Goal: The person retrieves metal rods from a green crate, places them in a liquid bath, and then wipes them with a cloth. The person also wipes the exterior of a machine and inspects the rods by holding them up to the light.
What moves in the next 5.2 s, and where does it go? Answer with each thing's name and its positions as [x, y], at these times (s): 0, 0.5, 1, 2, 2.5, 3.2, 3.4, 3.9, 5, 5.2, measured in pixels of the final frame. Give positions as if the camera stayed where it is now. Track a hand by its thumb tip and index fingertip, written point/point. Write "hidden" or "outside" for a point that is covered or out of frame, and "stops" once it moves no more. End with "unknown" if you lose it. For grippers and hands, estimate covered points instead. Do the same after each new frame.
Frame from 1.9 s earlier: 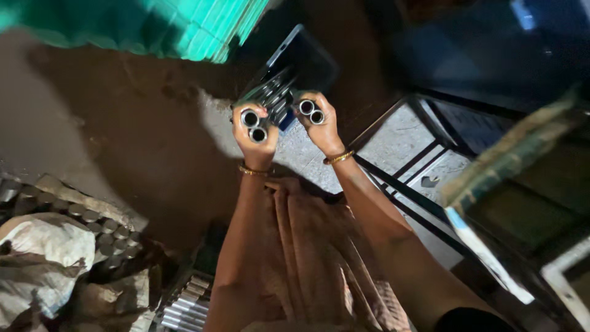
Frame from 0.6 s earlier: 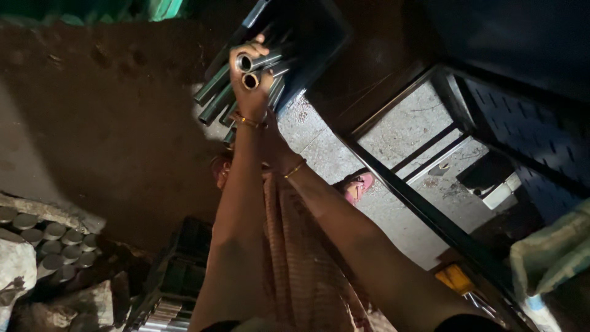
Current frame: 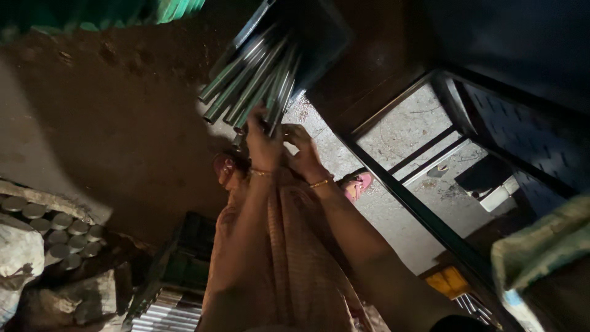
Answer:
left hand: [280, 120]/[260, 104] [278, 149]/[270, 130] [382, 209]/[382, 185] [502, 316]/[536, 274] outside outside outside outside outside outside
right hand: [280, 147]/[277, 135] [303, 158]/[301, 147] [473, 295]/[448, 278] outside/[548, 324] outside outside outside outside outside outside

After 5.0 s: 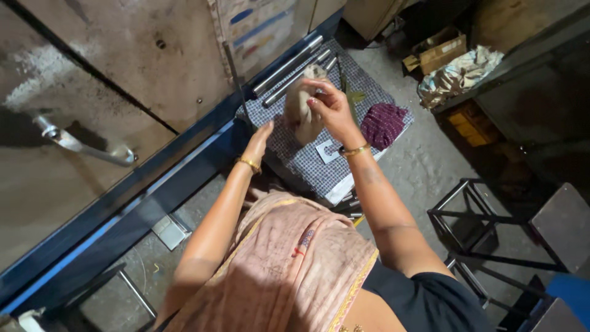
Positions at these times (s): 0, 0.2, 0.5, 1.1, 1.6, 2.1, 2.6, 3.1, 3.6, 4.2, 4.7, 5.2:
beige and pink rag: [304, 106] [275, 128] [291, 102] [280, 142] [286, 141] [293, 129] [306, 132] [275, 132] [306, 132] [299, 121] [297, 141] [327, 114]
left hand: [271, 123]/[275, 121] [282, 119]/[293, 118] [294, 102]/[296, 91] [280, 117]/[283, 119] [278, 121]/[283, 121] [305, 135]/[300, 120] [297, 125]/[306, 123] [285, 126]/[272, 110] [311, 124]/[314, 128] [298, 124]/[293, 114] [311, 121]/[305, 106] [241, 116]/[263, 93]
right hand: [309, 106]/[305, 91] [295, 132]/[282, 114] [298, 103]/[297, 87] [277, 137]/[276, 126] [286, 141]/[284, 133] [297, 109]/[291, 94] [297, 109]/[287, 104] [287, 123]/[276, 115] [308, 114]/[303, 106] [283, 143]/[289, 114] [328, 107]/[305, 112] [330, 94]/[309, 76]

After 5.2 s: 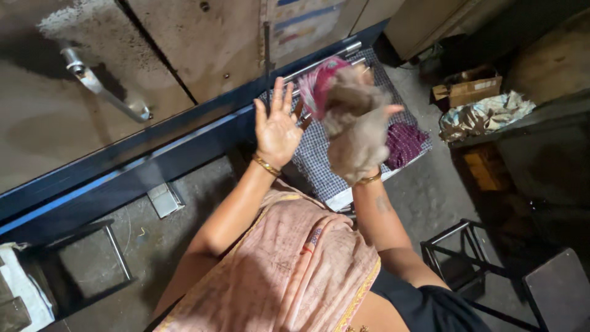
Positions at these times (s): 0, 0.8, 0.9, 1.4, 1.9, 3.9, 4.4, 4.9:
beige and pink rag: [348, 120] [339, 137] [341, 154] [320, 152] stops
sliding machine door with handle: [81, 88] [81, 88] [81, 88] [81, 88] outside hidden outside outside
left hand: [261, 102]/[288, 84] [278, 139]/[278, 123] [232, 121]/[235, 108] [102, 45]/outside [93, 52]/[90, 12] unknown
right hand: [356, 100]/[339, 77] [342, 111]/[346, 110] [337, 123]/[345, 116] [227, 52]/[220, 26] outside unknown

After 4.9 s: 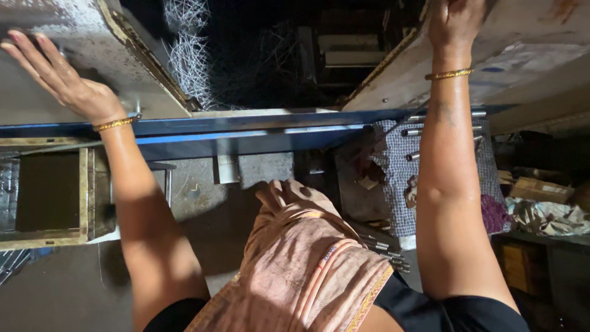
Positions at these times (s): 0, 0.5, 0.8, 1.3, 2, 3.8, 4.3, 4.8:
sliding machine door with handle: [74, 57] [3, 14] stops
shiny machined steel rod: hidden hidden outside outside outside [408, 191] [428, 173] [421, 164]
left hand: [59, 63]/[39, 32] [62, 70]/[41, 31] [65, 76]/[44, 40] [59, 80]/[47, 54] [62, 87]/[52, 63] [114, 121]/[80, 104] [342, 138]/[354, 136] [399, 159]/[394, 152]
right hand: outside outside outside outside outside [401, 190]/[400, 194] [424, 164]/[421, 172] [423, 167]/[423, 172]

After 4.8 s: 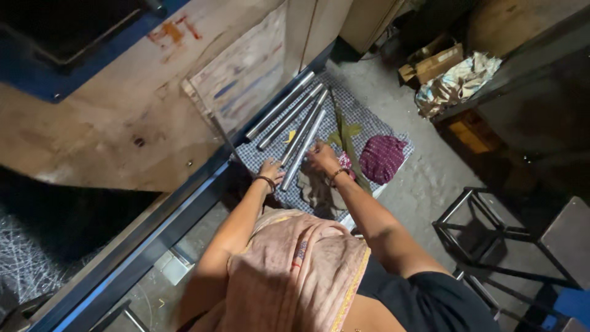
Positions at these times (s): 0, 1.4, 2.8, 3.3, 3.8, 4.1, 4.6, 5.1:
shiny machined steel rod: [303, 149] [307, 131] stops
dark rod with shiny ends: [304, 127] [286, 138] [14, 222] outside outside outside outside outside
left hand: [282, 160]/[276, 154] [234, 175]/[243, 165] outside outside outside outside outside outside
right hand: [307, 150]/[311, 153] [281, 144]/[276, 136] [20, 217]/[18, 206] outside outside outside outside outside

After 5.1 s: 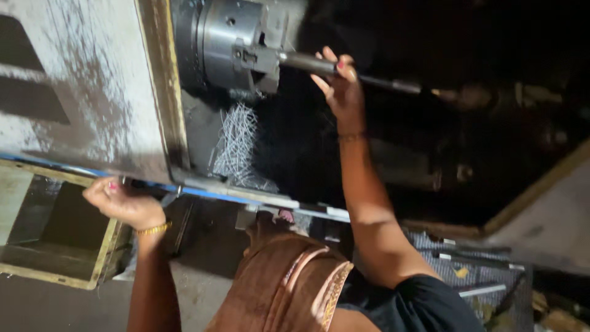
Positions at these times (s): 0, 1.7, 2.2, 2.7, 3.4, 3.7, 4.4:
left hand: [108, 182]/[113, 182] [114, 154]/[115, 147] [115, 152]/[115, 146] [117, 154]/[117, 148] [110, 156]/[111, 151] [105, 155]/[106, 150] [103, 159]/[104, 152]

